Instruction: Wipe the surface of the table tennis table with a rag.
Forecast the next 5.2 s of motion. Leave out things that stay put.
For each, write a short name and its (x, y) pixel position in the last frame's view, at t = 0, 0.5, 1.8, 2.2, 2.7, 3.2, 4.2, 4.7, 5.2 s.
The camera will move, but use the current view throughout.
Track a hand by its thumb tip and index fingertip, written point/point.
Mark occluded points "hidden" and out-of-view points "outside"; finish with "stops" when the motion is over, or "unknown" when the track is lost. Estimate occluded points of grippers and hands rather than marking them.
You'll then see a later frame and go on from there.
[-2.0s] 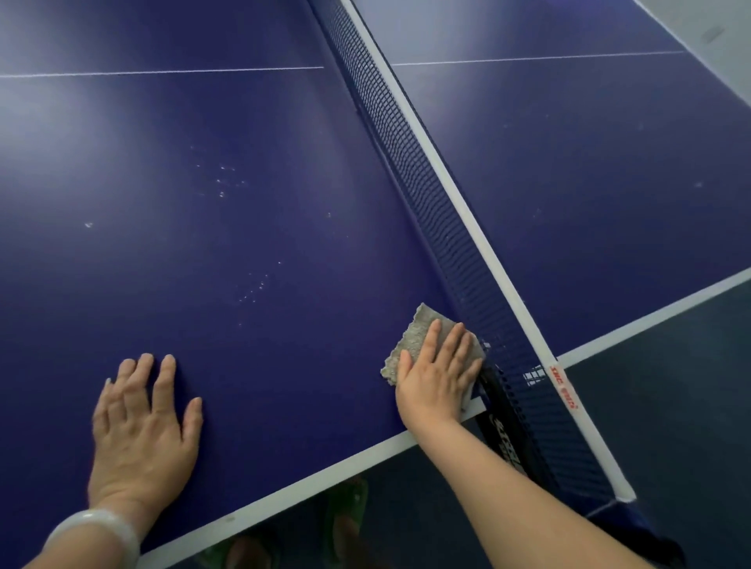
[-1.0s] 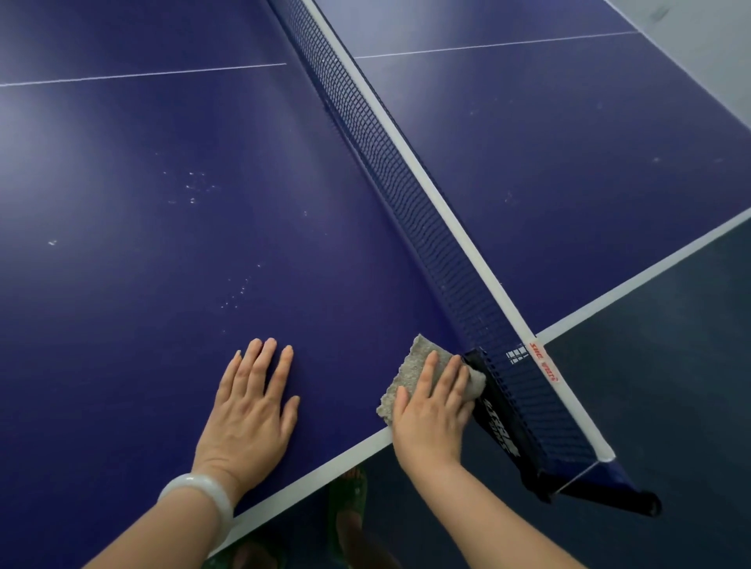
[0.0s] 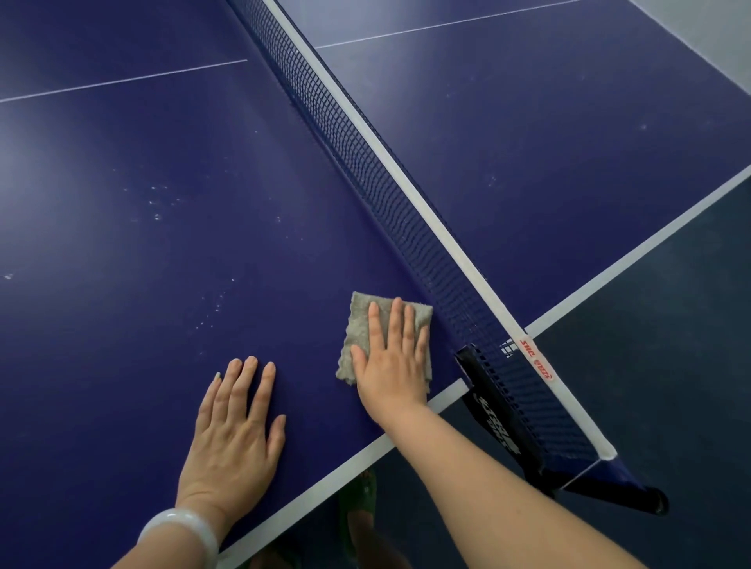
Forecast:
gray cleaning rag: (387, 343) (410, 332) (262, 285) (299, 201) (323, 222) (310, 310) (217, 330) (161, 356) (174, 370)
left hand: (279, 410)/(263, 370) (279, 409)/(263, 371) (170, 390)/(125, 375) (170, 391)/(124, 375) (171, 390)/(124, 376) (170, 390)/(125, 374) outside outside outside
right hand: (358, 343)/(380, 303) (388, 338)/(406, 297) (240, 295)/(228, 257) (280, 201)/(291, 175) (301, 222)/(313, 192) (289, 323)/(298, 284) (198, 345)/(197, 302) (147, 378)/(124, 343) (157, 393)/(136, 352)

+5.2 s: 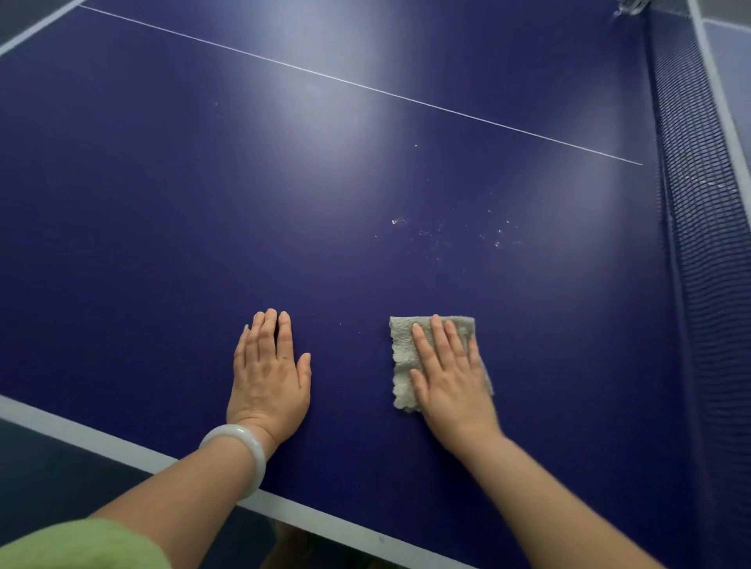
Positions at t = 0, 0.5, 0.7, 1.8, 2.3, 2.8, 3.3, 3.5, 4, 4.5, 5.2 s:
gray cleaning rag: (439, 363) (437, 366) (485, 361) (297, 312) (284, 315) (435, 339) (547, 383) (607, 356) (639, 337) (555, 231) (528, 186)
left hand: (301, 350)/(277, 318) (301, 351)/(277, 317) (302, 352)/(276, 320) (204, 299)/(193, 269) (204, 301)/(196, 271) (214, 301)/(204, 270) (404, 283)/(359, 257) (403, 290)/(357, 264) (420, 269)/(366, 255) (414, 275)/(365, 260) (420, 271)/(367, 263)
right hand: (419, 368)/(425, 327) (415, 372)/(429, 333) (464, 361)/(483, 328) (269, 312)/(300, 281) (256, 318)/(286, 286) (414, 331)/(450, 310) (523, 381)/(553, 355) (585, 338)/(628, 329) (620, 327)/(652, 308) (536, 227)/(551, 198) (519, 183)/(524, 161)

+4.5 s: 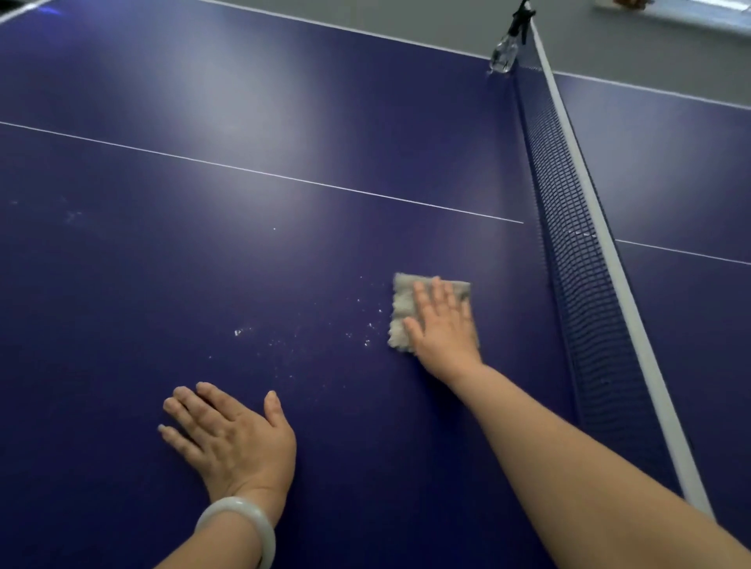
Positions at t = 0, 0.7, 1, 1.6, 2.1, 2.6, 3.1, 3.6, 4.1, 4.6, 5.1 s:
gray cleaning rag: (433, 316) (405, 262) (492, 238) (509, 262) (335, 302) (383, 366) (385, 361) (203, 322) (392, 394) (455, 423) (340, 390)
left hand: (263, 400)/(190, 395) (266, 398)/(196, 397) (265, 400)/(195, 398) (266, 399)/(196, 398) (268, 394)/(194, 388) (265, 397)/(194, 387) (111, 408)/(67, 371) (111, 415)/(80, 379) (113, 419)/(78, 388) (111, 422)/(76, 385) (103, 421)/(79, 386)
right hand: (410, 314)/(425, 278) (394, 261)/(398, 234) (470, 234)/(488, 220) (491, 260)/(508, 243) (316, 307)/(321, 272) (359, 365)/(390, 332) (359, 363)/(386, 329) (170, 326)/(197, 284) (359, 382)/(407, 365) (421, 415)/(469, 397) (307, 385)/(351, 355)

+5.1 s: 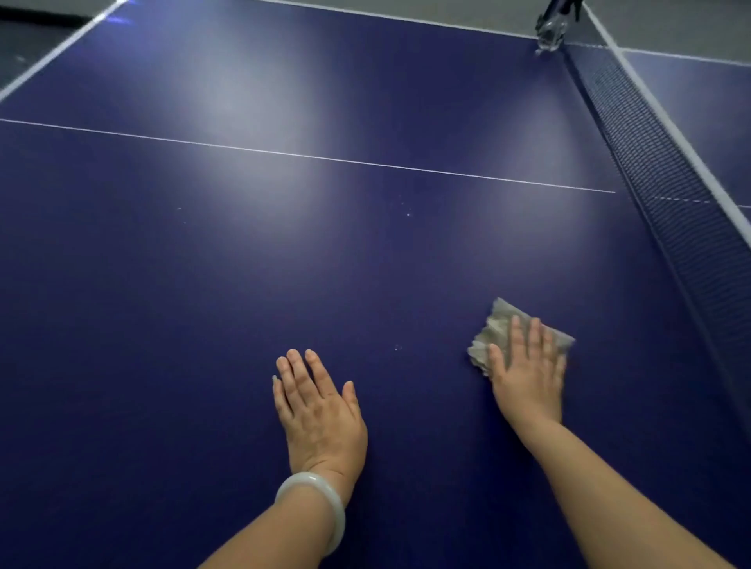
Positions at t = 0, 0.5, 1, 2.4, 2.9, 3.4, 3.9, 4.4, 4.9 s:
gray cleaning rag: (520, 346) (415, 335) (359, 319) (278, 227) (355, 256) (402, 355) (379, 369) (344, 339) (254, 295)
left hand: (338, 387)/(302, 362) (330, 380)/(311, 351) (250, 332)/(199, 325) (249, 337)/(201, 337) (249, 338)/(204, 335) (257, 338)/(201, 328) (138, 361)/(111, 329) (91, 335)/(49, 310) (94, 336)/(59, 317)
right hand: (491, 345)/(519, 317) (388, 343)/(415, 303) (333, 341)/(338, 295) (260, 237)/(256, 209) (329, 260)/(350, 232) (369, 360)/(405, 329) (348, 371)/(385, 341) (319, 347)/(341, 313) (230, 309)/(245, 275)

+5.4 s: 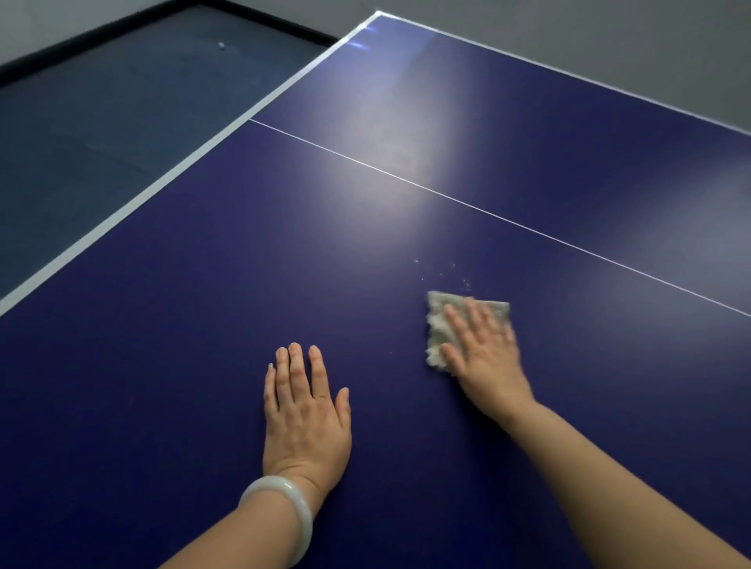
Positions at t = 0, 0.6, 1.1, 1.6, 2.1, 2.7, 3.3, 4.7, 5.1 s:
gray cleaning rag: (469, 334) (488, 274) (369, 230) (557, 335) (449, 337) (528, 427) (487, 521) (332, 509) (368, 528)
left hand: (338, 389)/(305, 358) (340, 390)/(306, 358) (339, 393)/(306, 359) (338, 390)/(306, 362) (303, 447)/(252, 379) (315, 503)/(252, 404) (317, 505)/(256, 403) outside/(167, 516) (48, 528)/(27, 461)
right hand: (448, 344)/(453, 304) (466, 275)/(486, 250) (348, 230)/(361, 207) (527, 324)/(559, 315) (427, 325)/(449, 307) (492, 417)/(532, 399) (449, 520)/(488, 482) (293, 513)/(331, 456) (329, 529)/(371, 480)

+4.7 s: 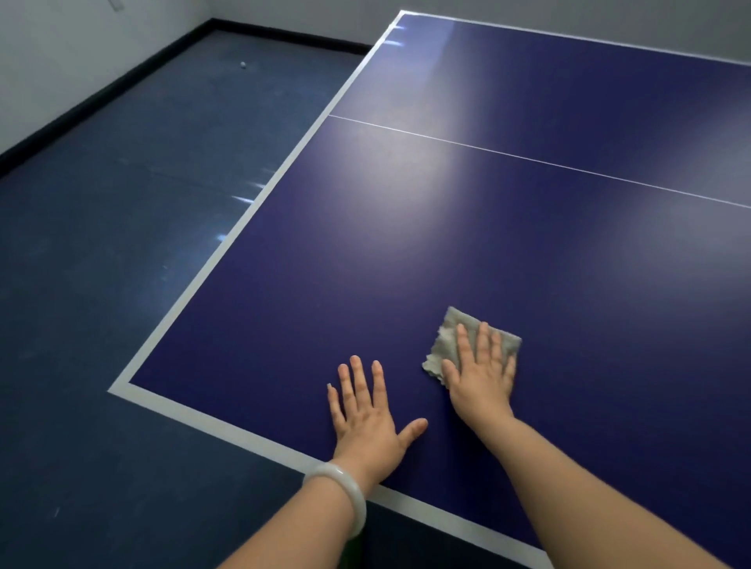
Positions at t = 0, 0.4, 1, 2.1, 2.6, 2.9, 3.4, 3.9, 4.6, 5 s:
gray cleaning rag: (472, 351) (498, 361) (410, 299) (571, 500) (650, 549) outside outside outside hidden hidden
left hand: (432, 413)/(372, 358) (304, 369)/(273, 340) (304, 371)/(276, 346) (303, 372)/(273, 340) (533, 465)/(523, 397) (542, 478)/(524, 402) (576, 486)/(546, 408) outside unknown
right hand: (447, 356)/(463, 321) (471, 365)/(492, 336) (390, 306)/(408, 279) (539, 499)/(570, 472) (622, 549)/(645, 513) outside outside outside unknown

